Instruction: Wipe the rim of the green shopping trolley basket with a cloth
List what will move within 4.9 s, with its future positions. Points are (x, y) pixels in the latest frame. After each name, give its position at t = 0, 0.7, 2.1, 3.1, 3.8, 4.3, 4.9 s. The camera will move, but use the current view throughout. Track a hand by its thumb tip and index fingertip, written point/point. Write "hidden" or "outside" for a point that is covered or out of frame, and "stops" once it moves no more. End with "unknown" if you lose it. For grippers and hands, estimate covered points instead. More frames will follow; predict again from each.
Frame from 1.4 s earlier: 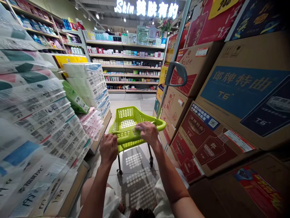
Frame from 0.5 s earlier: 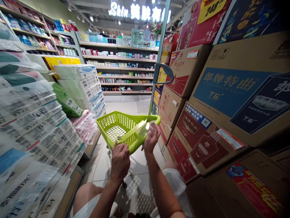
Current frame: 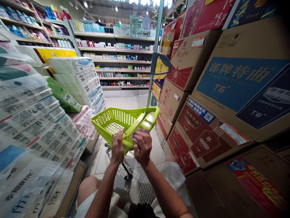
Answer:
green shopping trolley: (121, 127) (119, 131) (122, 137) (121, 137) (122, 137) (121, 135) (123, 133)
pink cloth: (140, 134) (151, 127) hidden (148, 114) (134, 121) (147, 119) (135, 109)
left hand: (119, 139)/(125, 130) (121, 135)/(126, 132) (135, 136)/(139, 137) (137, 138)/(140, 139) (131, 117)/(131, 117) (150, 123)/(150, 120) (139, 104)/(139, 104)
right hand: (138, 141)/(134, 136) (147, 131)/(144, 128) unknown

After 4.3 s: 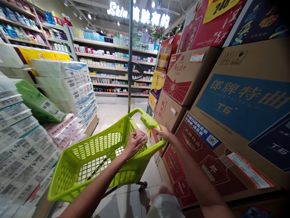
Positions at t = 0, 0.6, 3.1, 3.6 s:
green shopping trolley: (106, 159) (110, 154) (95, 160) (96, 160)
pink cloth: (140, 137) (128, 122) (134, 124) (146, 140)
left hand: (144, 142)/(145, 138) (133, 117)/(133, 117) (138, 123)/(136, 122) (147, 144)/(150, 144)
right hand: (154, 129)/(156, 130) (154, 129)/(156, 130) (150, 130)/(147, 135) (154, 129)/(151, 133)

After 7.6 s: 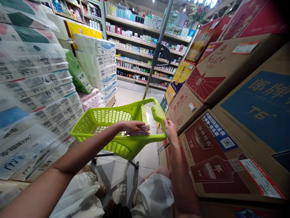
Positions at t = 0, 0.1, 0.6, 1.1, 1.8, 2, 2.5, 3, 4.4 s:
green shopping trolley: (118, 128) (118, 129) (119, 129) (122, 129) (126, 128) stops
pink cloth: hidden (148, 128) (136, 137) (127, 135) (137, 137) (123, 134) (124, 135) (105, 131) hidden
right hand: (164, 119)/(164, 124) (164, 119)/(164, 124) (167, 118)/(165, 123) (169, 119)/(170, 122) (159, 127)/(158, 132) (155, 130)/(155, 137) (143, 133)/(143, 137) (142, 135)/(143, 139) (140, 137)/(141, 140)

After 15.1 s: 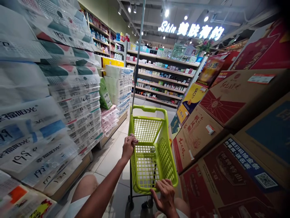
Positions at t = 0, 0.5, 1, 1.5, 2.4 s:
pink cloth: (134, 142) (133, 126) (135, 129) (138, 155) (134, 170)
left hand: (132, 146)/(136, 142) (133, 125)/(136, 124) (136, 130)/(137, 130) (139, 155)/(142, 154) (137, 167)/(136, 161)
right hand: (152, 188)/(157, 193) (157, 190)/(162, 195) (159, 190)/(164, 194) (159, 190)/(164, 195) (157, 184)/(160, 192)

